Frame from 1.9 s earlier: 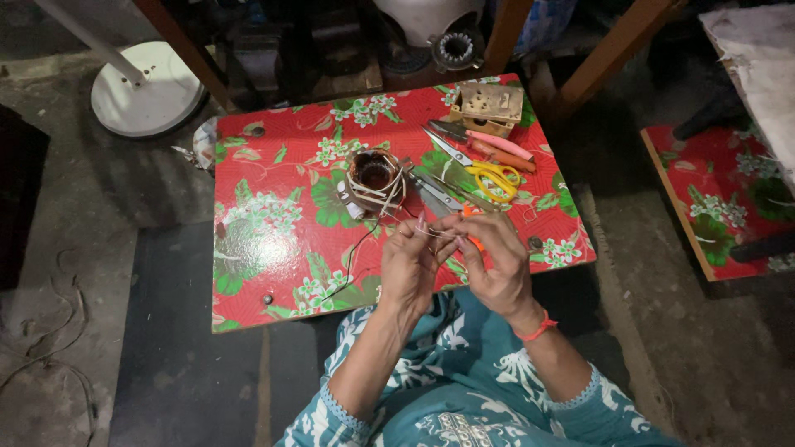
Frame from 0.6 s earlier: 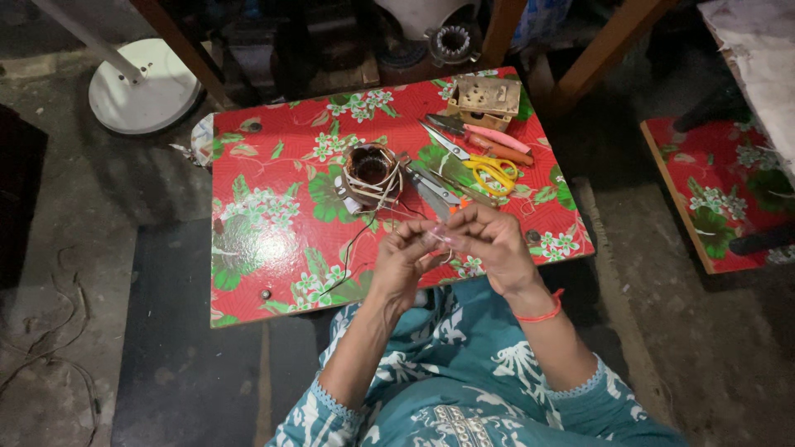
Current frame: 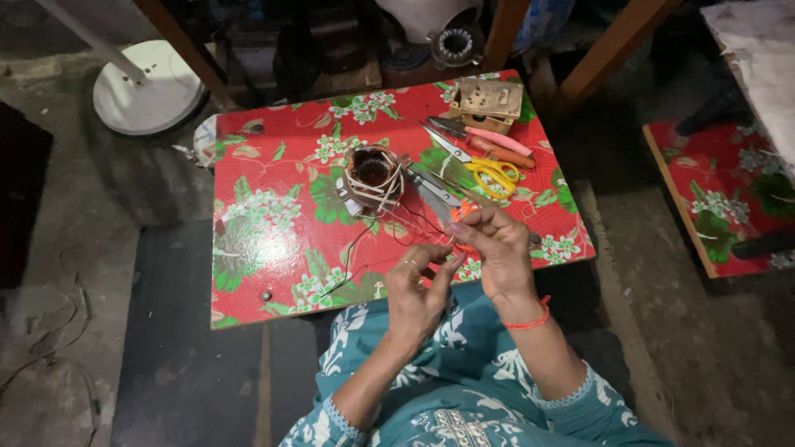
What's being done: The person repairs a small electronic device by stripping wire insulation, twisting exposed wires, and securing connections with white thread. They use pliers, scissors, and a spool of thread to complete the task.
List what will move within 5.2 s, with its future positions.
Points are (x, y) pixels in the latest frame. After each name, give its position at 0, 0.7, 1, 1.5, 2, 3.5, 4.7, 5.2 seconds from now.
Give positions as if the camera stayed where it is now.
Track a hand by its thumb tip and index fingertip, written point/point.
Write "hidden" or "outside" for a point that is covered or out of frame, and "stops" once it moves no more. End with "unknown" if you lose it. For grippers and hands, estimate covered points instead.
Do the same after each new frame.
length of white thread: (452, 246) (444, 238) (447, 234) (445, 252) (451, 232) (443, 251) (442, 205) (478, 199)
left hand: (455, 260)/(448, 250) (442, 250)/(438, 240) (426, 244)/(428, 241) (437, 249)/(437, 248) (425, 236)/(423, 223) (422, 249)/(433, 233) (424, 232)/(395, 170) (313, 223)/(319, 226)
right hand: (460, 229)/(464, 220) (458, 230)/(463, 219) (469, 223)/(470, 216) (440, 263)/(438, 241) (472, 229)/(476, 226) (442, 261)/(452, 263) (473, 173)/(476, 177) (658, 131)/(663, 142)

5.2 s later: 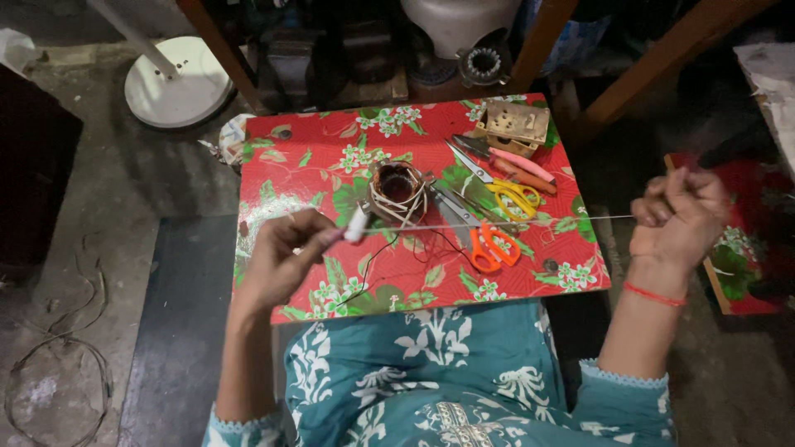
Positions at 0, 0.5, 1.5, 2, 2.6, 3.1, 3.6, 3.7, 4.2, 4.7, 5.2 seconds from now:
white thread spool: (358, 223) (300, 196) (286, 212) (164, 236) (210, 224) (405, 209) (347, 208) (286, 202) (471, 276) (495, 280) (457, 257)
length of white thread: (497, 223) (468, 236) (595, 223) (471, 222) (649, 231) (522, 329) (521, 331) (490, 227) (522, 306) (543, 299) (653, 258)
left hand: (334, 234)/(339, 238) (465, 242)/(456, 248) (272, 213)/(279, 206) (136, 237)/(135, 230) (160, 174)/(210, 163) (382, 160)/(408, 158) (327, 185)/(338, 196) (271, 188)/(292, 201) (423, 260)/(413, 271) (476, 297)/(490, 263) (453, 269)/(454, 248)
right hand: (681, 170)/(686, 181) (475, 225)/(476, 241) (713, 170)/(708, 190) (779, 205)/(777, 212) (684, 162)/(690, 168) (469, 171)/(483, 148) (579, 256)/(572, 245) (652, 263)/(646, 242) (531, 224)/(528, 226) (580, 232)/(582, 234) (703, 263)/(703, 266)

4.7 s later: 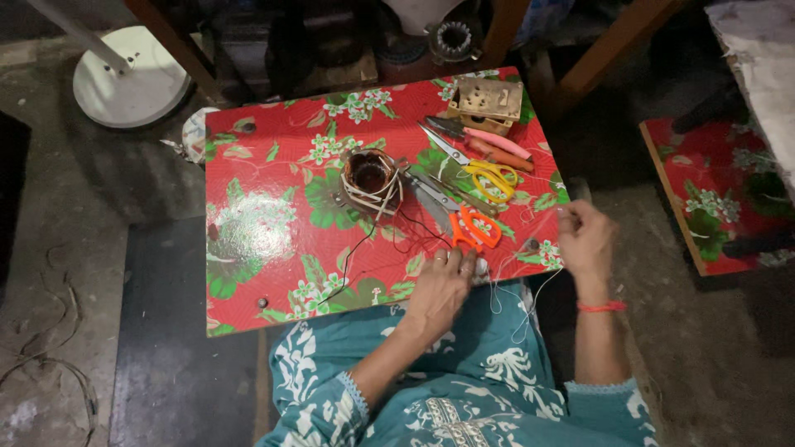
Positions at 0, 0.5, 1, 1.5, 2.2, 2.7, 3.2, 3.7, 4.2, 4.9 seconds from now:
white thread spool: (478, 266) (437, 247) (301, 225) (383, 247) (399, 222) (405, 214) (407, 212) (419, 219) (418, 225) (423, 216)
orange-handled scissors: (460, 212) (460, 212) (460, 212) (460, 212) (474, 236) (456, 328) (451, 306) (454, 272) stops
length of white thread: (528, 279) (634, 230) (599, 265) (525, 312) (454, 264) (554, 299) (567, 297) (567, 296) (565, 295) (559, 291)
left hand: (460, 284)/(472, 248) (434, 259)/(433, 237) (306, 230)/(308, 224) (384, 252)/(380, 237) (389, 221)/(401, 202) (393, 218)/(398, 199) (393, 217)/(394, 201) (406, 226)/(405, 210) stops
right hand: (560, 209)/(563, 211) (684, 231)/(684, 233) (678, 271)/(676, 267) (486, 239)/(494, 217) (493, 257)/(494, 228) (474, 377)/(460, 323) (444, 356)/(451, 300) (452, 317)/(470, 265) (459, 307)/(467, 272) (449, 313)/(463, 266)

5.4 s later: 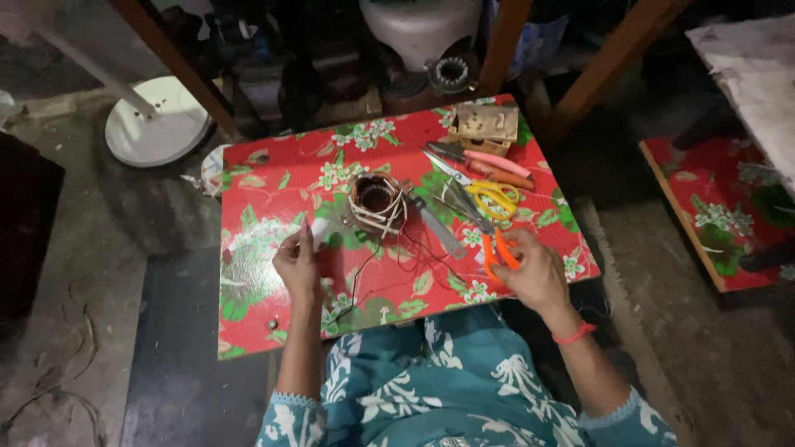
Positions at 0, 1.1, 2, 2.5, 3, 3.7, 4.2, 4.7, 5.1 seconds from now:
white thread spool: (318, 231) (311, 209) stops
orange-handled scissors: (489, 233) (420, 169) stops
length of white thread: hidden (520, 276) (521, 270) (510, 271) (461, 279) (445, 281) (505, 278) stops
left hand: (302, 227)/(308, 225) (312, 211)/(294, 203) (291, 232)/(278, 232) (408, 258)/(416, 254) (458, 268)/(474, 277) (447, 293)/(447, 284) (418, 260)/(389, 244) (376, 228)/(373, 213) (374, 226)/(376, 213)
right hand: (493, 268)/(506, 238) (519, 227)/(516, 221) (474, 200)/(479, 189) (493, 187)/(494, 190) (471, 284)/(472, 278) (454, 281)/(450, 279) (444, 216)/(452, 215) (416, 226)/(411, 212) (408, 224)/(406, 214)

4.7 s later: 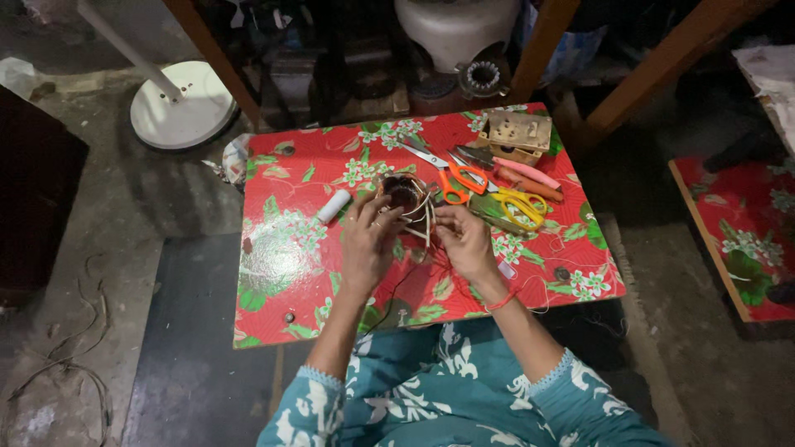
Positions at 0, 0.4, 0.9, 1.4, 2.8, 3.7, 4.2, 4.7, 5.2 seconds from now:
right hand: (438, 227)/(435, 212) (430, 224)/(429, 214) (419, 221)/(419, 215) (415, 220)/(417, 217) (423, 222)/(418, 217) (419, 224)/(428, 206) (419, 222)/(422, 216) (420, 218)/(421, 211) (427, 224)/(430, 213)

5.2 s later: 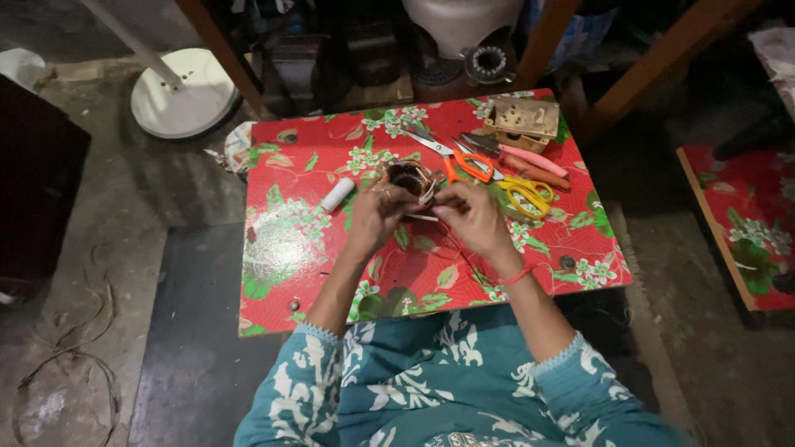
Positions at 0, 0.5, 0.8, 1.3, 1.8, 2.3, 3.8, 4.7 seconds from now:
right hand: (435, 209)/(438, 198) (434, 204)/(431, 197) (430, 198)/(430, 192) (429, 206)/(428, 197) (422, 215)/(429, 209) (423, 209)/(429, 203) (443, 224)/(451, 216) (440, 242)/(443, 241)

